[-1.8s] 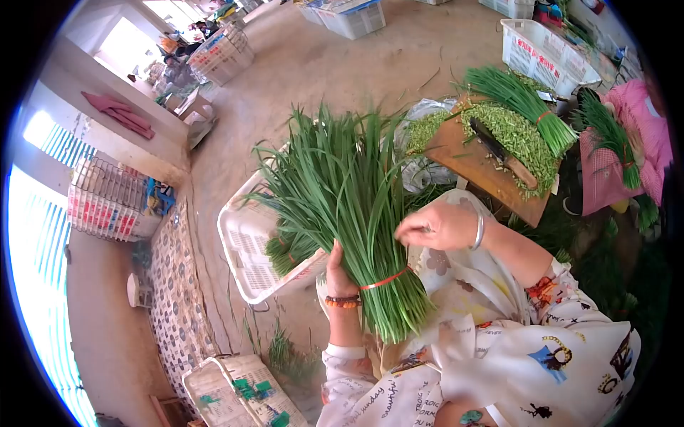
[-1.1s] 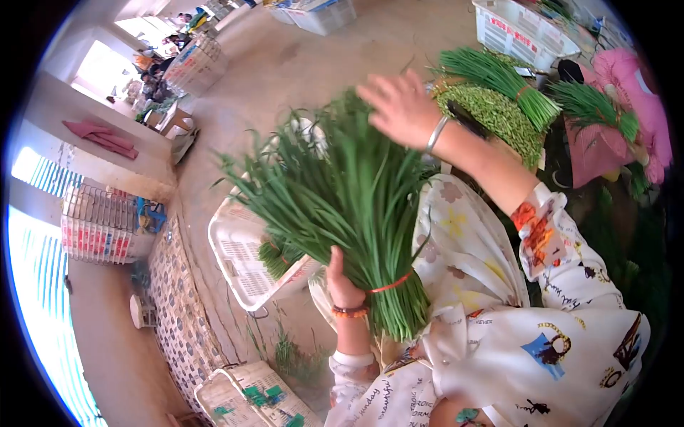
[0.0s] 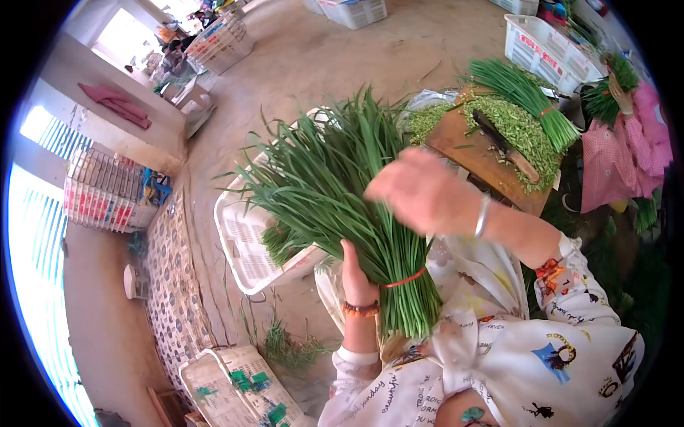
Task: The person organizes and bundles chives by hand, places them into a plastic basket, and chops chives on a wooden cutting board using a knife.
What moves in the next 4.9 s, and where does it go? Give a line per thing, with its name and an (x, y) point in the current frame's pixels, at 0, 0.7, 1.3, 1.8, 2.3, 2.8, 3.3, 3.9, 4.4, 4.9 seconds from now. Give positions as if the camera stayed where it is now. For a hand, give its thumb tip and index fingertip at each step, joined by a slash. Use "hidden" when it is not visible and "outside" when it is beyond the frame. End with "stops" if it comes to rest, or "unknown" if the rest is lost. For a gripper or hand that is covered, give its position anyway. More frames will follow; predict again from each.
chive bundle with red bands: (361, 219) (368, 219) (367, 218) (366, 218) (317, 240) (283, 316) (255, 354) (264, 246) (265, 168) (287, 201)
right hand: (392, 206)/(378, 191) (395, 201)/(391, 198) (390, 192)/(392, 181) (419, 64)/(424, 69) (402, 236)/(376, 207) (306, 340)/(269, 282) (276, 360)/(218, 301) (282, 246)/(267, 235) (271, 166)/(246, 167) (281, 208)/(264, 209)

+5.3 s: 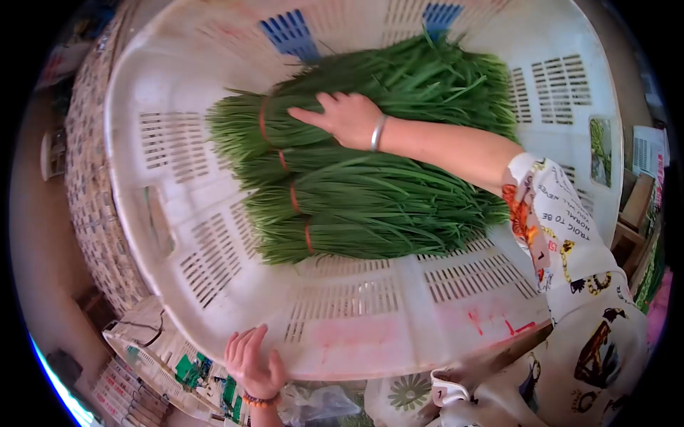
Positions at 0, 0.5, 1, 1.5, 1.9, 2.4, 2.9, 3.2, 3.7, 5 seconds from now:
left hand: (275, 351)/(264, 329) (271, 351)/(263, 330) (270, 332)/(265, 317) outside outside outside outside outside outside unknown
right hand: (338, 121)/(296, 108) (378, 118)/(355, 90) (575, 188)/(567, 178) (528, 382)/(518, 373) (543, 272)/(534, 257) (583, 153)/(574, 151) (594, 196)/(583, 183) (606, 172)/(599, 164) (613, 181)/(607, 172) (619, 331)/(619, 321)

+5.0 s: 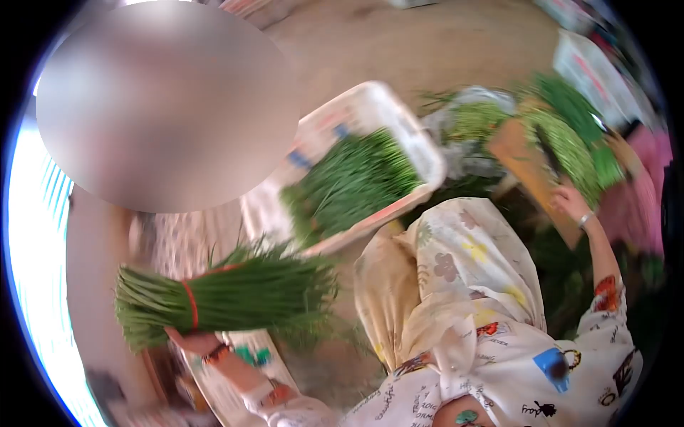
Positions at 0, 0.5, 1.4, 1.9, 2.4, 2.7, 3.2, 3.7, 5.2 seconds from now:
chive bundle with red bands: (227, 299) (436, 137) (518, 146) (506, 140) (501, 137) (503, 136) (509, 142) (509, 144) (499, 138)
knife with wooden handle: (550, 158) (564, 175) (572, 177) (567, 176) (563, 170) (557, 168) (538, 149) (534, 156) (543, 154)
left hand: (162, 316)/(163, 285) (418, 136)/(386, 80) (538, 172)/(534, 133) (530, 167)/(523, 141) (531, 164)/(524, 142) (532, 165)/(525, 143) (530, 163)/(526, 144) (532, 166)/(526, 145) (523, 151)/(521, 121)
right hand: (565, 203)/(559, 198) (577, 213)/(579, 206) (567, 220)/(573, 213) (562, 217)/(567, 211) (561, 210)/(567, 206) (557, 208)/(563, 206) (540, 172)/(544, 172) (537, 176)/(541, 177) (541, 246)/(536, 262)

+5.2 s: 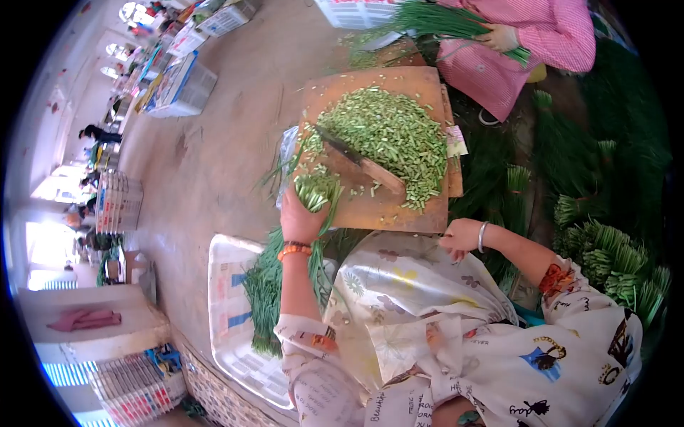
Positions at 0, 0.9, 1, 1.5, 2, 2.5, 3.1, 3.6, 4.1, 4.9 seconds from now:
chive bundle with red bands: (280, 262) (303, 387) (310, 399) (302, 411) (293, 416) (268, 404) (321, 395) (319, 387) (326, 386) (309, 397)
left hand: (327, 204)/(296, 184) (295, 406)/(302, 373) (297, 413)/(293, 381) outside/(287, 408) outside/(293, 413) outside/(285, 417) (334, 420)/(329, 409) (342, 415)/(317, 409) (356, 417)/(341, 402) (317, 416)/(319, 407)
right hand: (440, 241)/(453, 251) (292, 382)/(304, 395) (302, 403)/(319, 401) (344, 404)/(342, 397) (333, 329)/(334, 321) outside (280, 356)/(272, 348) (352, 413)/(342, 397) (349, 411)/(350, 405) (331, 421)/(306, 419)

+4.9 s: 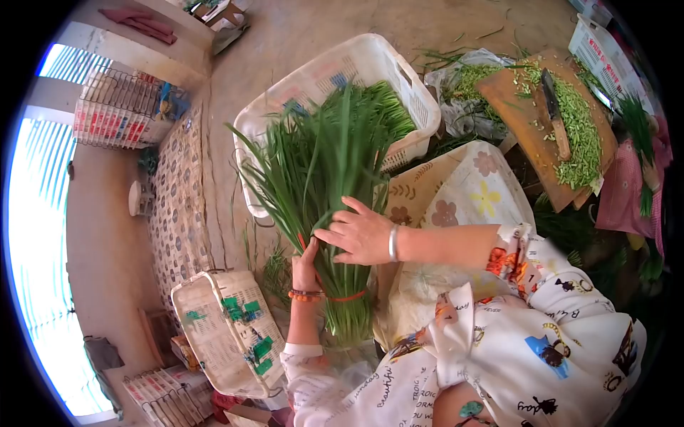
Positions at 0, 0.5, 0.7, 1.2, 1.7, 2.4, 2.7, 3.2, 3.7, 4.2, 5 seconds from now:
chive bundle with red bands: (329, 213) (362, 215) (367, 211) (377, 211) (377, 211) (376, 212) (383, 211) (381, 211) (374, 209) (380, 214) (374, 214)
left hand: (312, 240)/(320, 234) (350, 246)/(347, 233) (361, 243)/(353, 228) (369, 243)/(361, 228) (373, 242)/(362, 226) (370, 243)/(359, 230) (373, 244)/(362, 231) (374, 245)/(364, 233) (370, 242)/(361, 233) (371, 241)/(362, 230) (362, 241)/(355, 229)
right hand: (336, 257)/(317, 228) (409, 117)/(405, 104) (367, 137)/(361, 128) (370, 87)/(373, 85) (363, 141)/(349, 117) (448, 136)/(453, 131) (362, 127)/(351, 120) (357, 142)/(357, 149) (413, 219)/(416, 222) (388, 134)/(384, 133) (403, 174)/(401, 170)

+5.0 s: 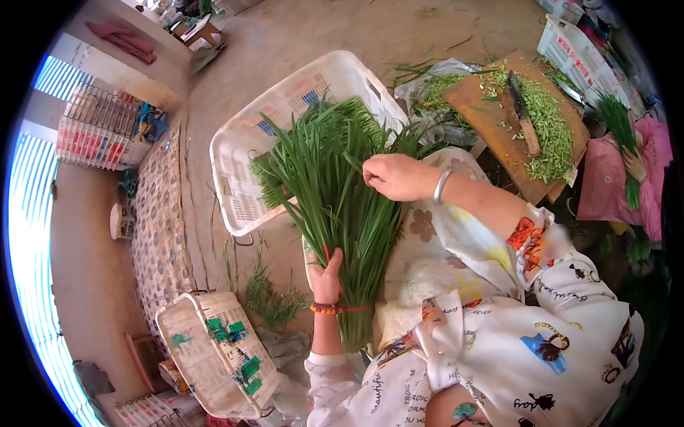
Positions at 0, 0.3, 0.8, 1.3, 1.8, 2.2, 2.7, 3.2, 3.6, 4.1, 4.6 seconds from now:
chive bundle with red bands: (347, 224) (345, 216) (301, 209) (319, 195) (305, 231) (319, 232) (338, 234) (343, 234) (361, 250) (357, 262) (348, 261)
left hand: (337, 251)/(331, 240) (339, 252)/(331, 241) (292, 242)/(286, 232) (248, 266)/(250, 246) (279, 259)/(299, 250) (302, 262)/(305, 254) (311, 260)/(317, 253) (315, 261)/(322, 255) (328, 260)/(329, 254) (317, 331)/(293, 307) (358, 293)/(346, 275)
right hand: (372, 182)/(370, 179) (362, 192)/(363, 188) (361, 233)/(366, 228) (337, 254)/(316, 231) (321, 290)/(314, 275) (337, 290)/(323, 275) (342, 272)/(323, 247) (384, 156)/(378, 143) (336, 234)/(308, 209) (372, 277)/(319, 265) (354, 271)/(319, 240)

